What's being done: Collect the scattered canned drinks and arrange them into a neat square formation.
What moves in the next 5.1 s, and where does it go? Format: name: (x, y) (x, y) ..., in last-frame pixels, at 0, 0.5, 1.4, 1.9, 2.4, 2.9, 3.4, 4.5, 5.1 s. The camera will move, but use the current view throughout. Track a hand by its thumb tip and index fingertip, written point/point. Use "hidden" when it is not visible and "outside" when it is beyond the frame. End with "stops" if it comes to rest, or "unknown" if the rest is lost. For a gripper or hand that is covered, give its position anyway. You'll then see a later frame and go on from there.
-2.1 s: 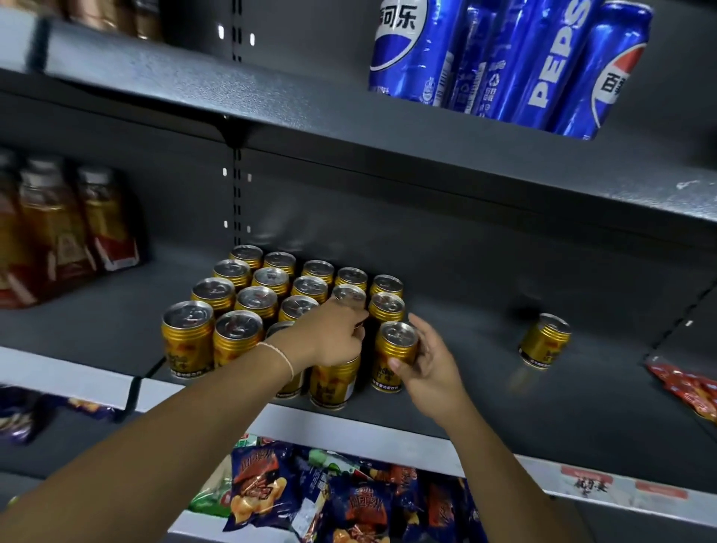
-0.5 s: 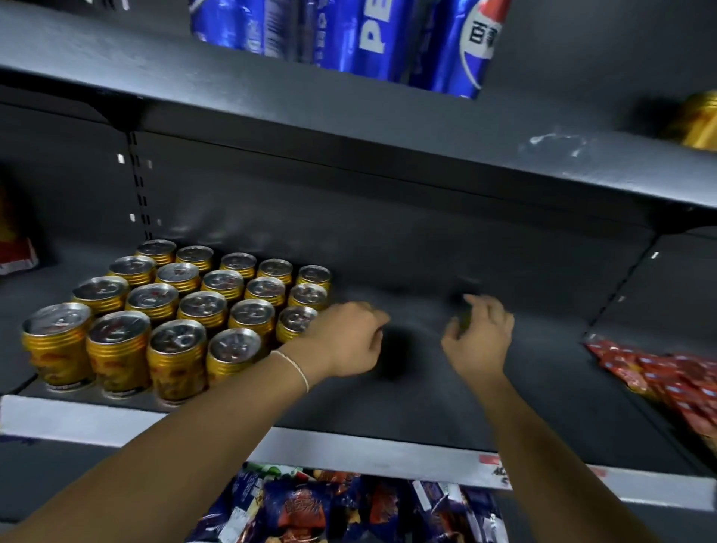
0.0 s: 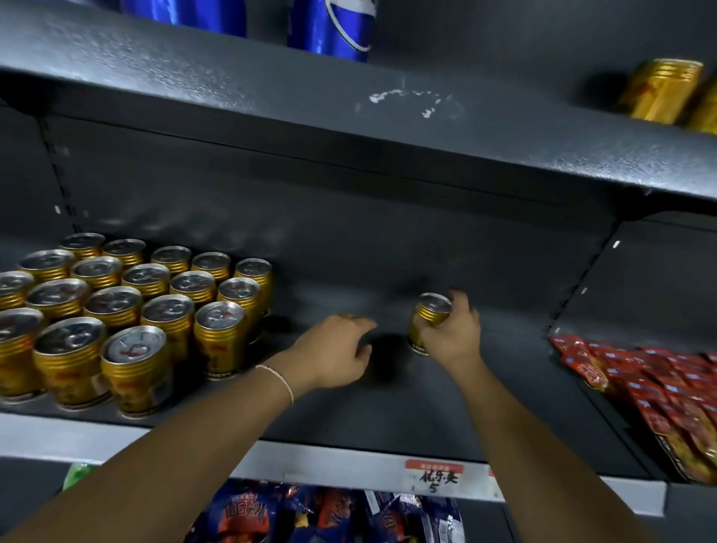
gold drink can: (429, 322) (344, 319) (173, 383) (196, 378) (190, 374) stops
left hand: (368, 346)/(372, 321) (361, 368)/(353, 318) (149, 335)/(172, 303) (159, 373)/(173, 303) (56, 278)/(94, 248) outside outside/(12, 284) (21, 233)/(63, 252) (7, 236)/(42, 257)
right hand: (418, 318)/(447, 292) (336, 287)/(372, 276) (166, 410)/(201, 350) (179, 406)/(219, 345) (221, 322)/(259, 303) (221, 310)/(242, 293) (227, 312)/(185, 308) (267, 266)/(266, 280) (248, 258)/(262, 275)

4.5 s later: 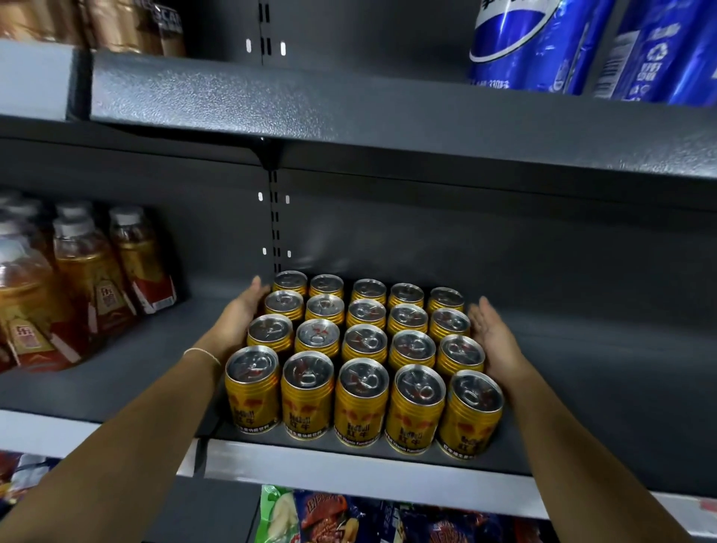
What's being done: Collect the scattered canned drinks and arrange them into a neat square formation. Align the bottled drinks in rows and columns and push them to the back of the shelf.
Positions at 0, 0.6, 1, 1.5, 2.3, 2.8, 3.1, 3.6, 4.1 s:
left hand: (260, 277)/(285, 291) (261, 282)/(282, 298) (283, 390)/(220, 308) (310, 420)/(208, 322) (277, 418)/(218, 329) (119, 381)/(127, 372) (40, 353)/(47, 350) outside outside/(23, 343)
right hand: (477, 297)/(455, 308) (478, 293)/(460, 305) (452, 402)/(509, 330) (411, 451)/(516, 345) (403, 383)/(469, 335) (196, 350)/(204, 334) (92, 347)/(107, 324) (17, 345)/(66, 292) (24, 351)/(54, 309)

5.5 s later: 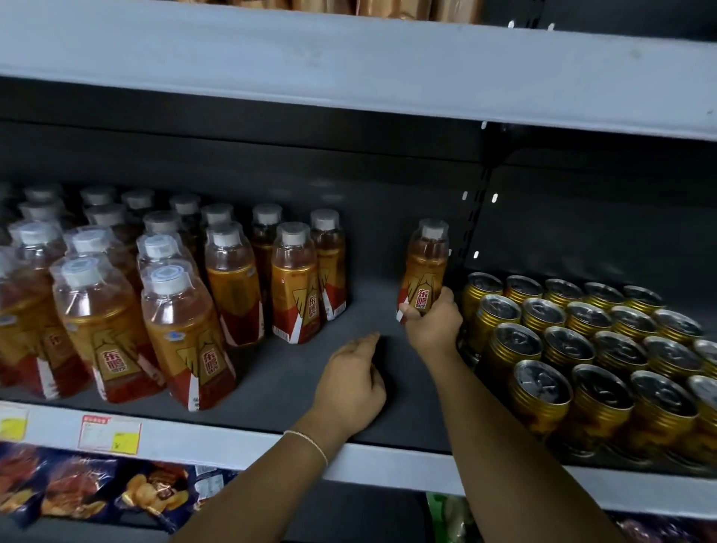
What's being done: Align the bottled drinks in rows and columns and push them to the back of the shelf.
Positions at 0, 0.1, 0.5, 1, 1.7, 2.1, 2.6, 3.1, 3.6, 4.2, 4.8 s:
amber drink bottle with clear cap: (423, 272) (424, 272) (423, 272) (422, 269) (423, 251) stops
amber drink bottle with clear cap: (295, 282) (295, 282) (295, 282) (295, 282) (290, 285) (326, 308) (414, 317) (426, 304) (427, 296) (429, 284) (429, 284)
amber drink bottle with clear cap: (329, 263) (329, 263) (329, 263) (329, 263) (329, 263) (329, 263) (329, 263) (329, 263) (329, 263) (329, 263) (327, 282)
left hand: (369, 365)/(375, 327) (369, 364)/(374, 327) (356, 353)/(350, 311) (308, 345)/(305, 299) (294, 368)/(277, 320) (308, 357)/(312, 316) (374, 359)/(409, 327) (374, 359)/(397, 322) (359, 339)/(367, 315) (304, 327)/(311, 293) (302, 342)/(288, 297)
right hand: (403, 305)/(435, 294) (403, 305)/(434, 294) (404, 306)/(432, 294) (402, 302)/(438, 279) (277, 285)/(296, 262) (301, 298)/(342, 273) (387, 343)/(431, 306) (405, 340)/(440, 309) (408, 329)/(444, 304) (339, 307)/(356, 290) (318, 314)/(337, 283)

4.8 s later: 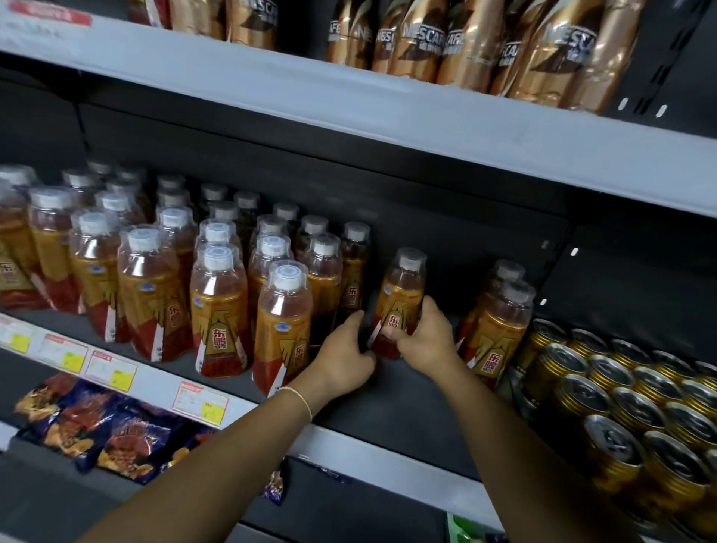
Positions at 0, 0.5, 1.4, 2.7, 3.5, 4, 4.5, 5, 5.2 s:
amber drink bottle with clear cap: (493, 291) (493, 291) (493, 291) (493, 291) (493, 291) (493, 291) (493, 291) (493, 291) (514, 278)
amber drink bottle with clear cap: (496, 334) (496, 334) (496, 334) (496, 334) (496, 334) (496, 334) (496, 334) (496, 334) (523, 300)
amber drink bottle with clear cap: (398, 302) (476, 366) (512, 370) (528, 329) (528, 329) (528, 329) (528, 329) (528, 329) (521, 326)
amber drink bottle with clear cap: (282, 328) (282, 328) (282, 328) (283, 326) (405, 372) (499, 405) (509, 405) stops
left hand: (370, 354)/(360, 309) (436, 413)/(442, 374) (462, 407)/(465, 358) (256, 357)/(279, 327) (390, 371)/(387, 380) (493, 414)/(478, 404) (495, 403)/(479, 424) (460, 310)/(499, 337) (469, 305)/(506, 328)
right hand: (384, 330)/(405, 305) (443, 398)/(466, 359) (479, 399)/(506, 373) (269, 377)/(297, 326) (380, 422)/(412, 394) (473, 453)/(507, 416) (480, 458)/(526, 416) (475, 448)/(531, 408) (476, 444)/(527, 408)

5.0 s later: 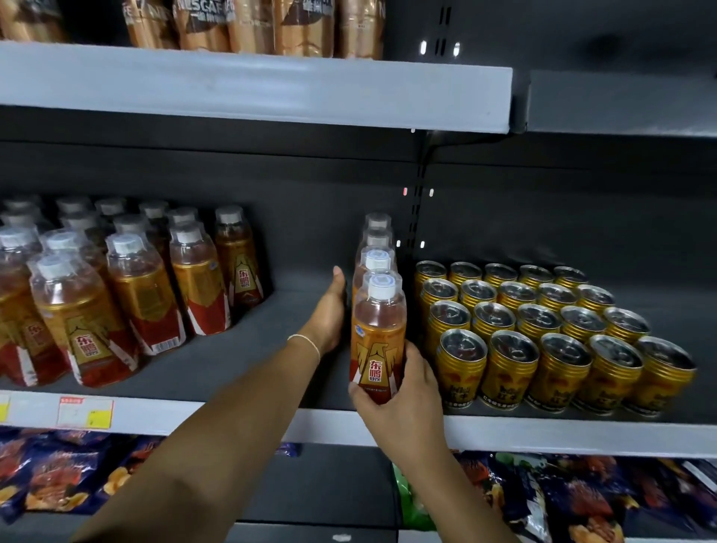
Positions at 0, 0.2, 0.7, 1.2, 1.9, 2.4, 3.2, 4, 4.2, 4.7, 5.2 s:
amber drink bottle with clear cap: (376, 227) (376, 227) (381, 227) (388, 228) (381, 247) stops
amber drink bottle with clear cap: (375, 245) (375, 244) (380, 244) (390, 245) (390, 246) (382, 269) stops
amber drink bottle with clear cap: (375, 266) (374, 267) (380, 267) (387, 268) (392, 268) (381, 292) stops
amber drink bottle with clear cap: (199, 279) (199, 279) (199, 279) (199, 279) (199, 279) (199, 279) (199, 279) (188, 271) (192, 273) (250, 297) (295, 269)
left hand: (339, 268)/(380, 284) (349, 261)/(385, 275) (356, 265)/(386, 272) (362, 269)/(382, 282) (360, 280)/(400, 290) (364, 298)/(399, 307) (328, 332)/(339, 326) (167, 328)/(186, 297) (166, 330)/(187, 301) (259, 344)/(264, 317) (294, 318)/(292, 317)
right hand: (350, 383)/(401, 337) (351, 380)/(399, 338) (349, 382)/(399, 338) (356, 380)/(407, 334) (359, 381)/(405, 334) (356, 381)/(390, 330) (351, 388)/(363, 350) (183, 313)/(213, 290) (193, 318)/(216, 288) (276, 339)/(284, 298) (292, 296)/(325, 290)

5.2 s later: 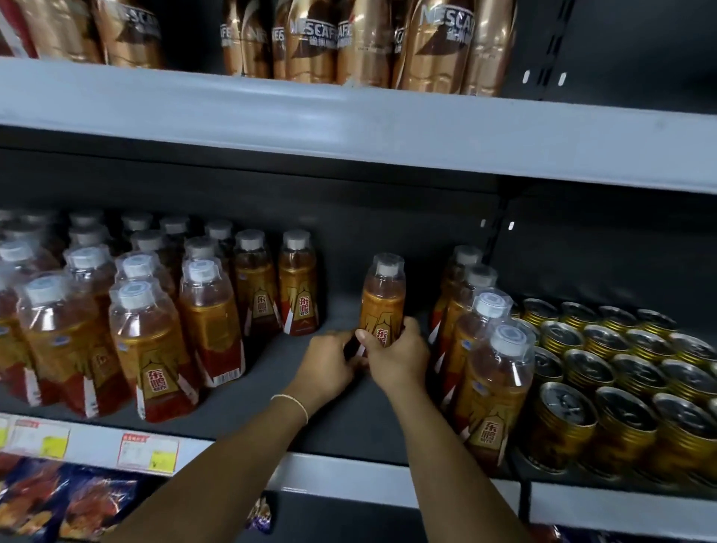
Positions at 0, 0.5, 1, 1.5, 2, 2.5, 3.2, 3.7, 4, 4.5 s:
amber drink bottle with clear cap: (381, 308) (375, 283) (359, 269) stops
amber drink bottle with clear cap: (298, 282) (298, 282) (298, 282) (299, 285) (341, 325) (378, 316) (382, 312) (378, 316) stops
amber drink bottle with clear cap: (213, 322) (213, 322) (213, 322) (213, 322) (213, 322) (213, 322) (213, 322) (213, 322) (208, 304) (265, 339)
left hand: (361, 354)/(359, 352) (329, 346)/(335, 325) (294, 335)/(288, 307) (276, 352)/(278, 326) (340, 378)/(337, 345) (373, 363)/(365, 336) (375, 356)/(360, 322) (267, 348)/(283, 315) (195, 360)/(216, 326) (223, 382)/(226, 331)
right hand: (360, 330)/(391, 323) (363, 307)/(392, 307) (344, 307)/(363, 308) (283, 292)/(310, 279) (328, 336)/(358, 316) (379, 340)/(391, 327) (382, 344)/(401, 320) (313, 360)/(311, 338) (218, 343)/(215, 344) (264, 382)/(277, 331)

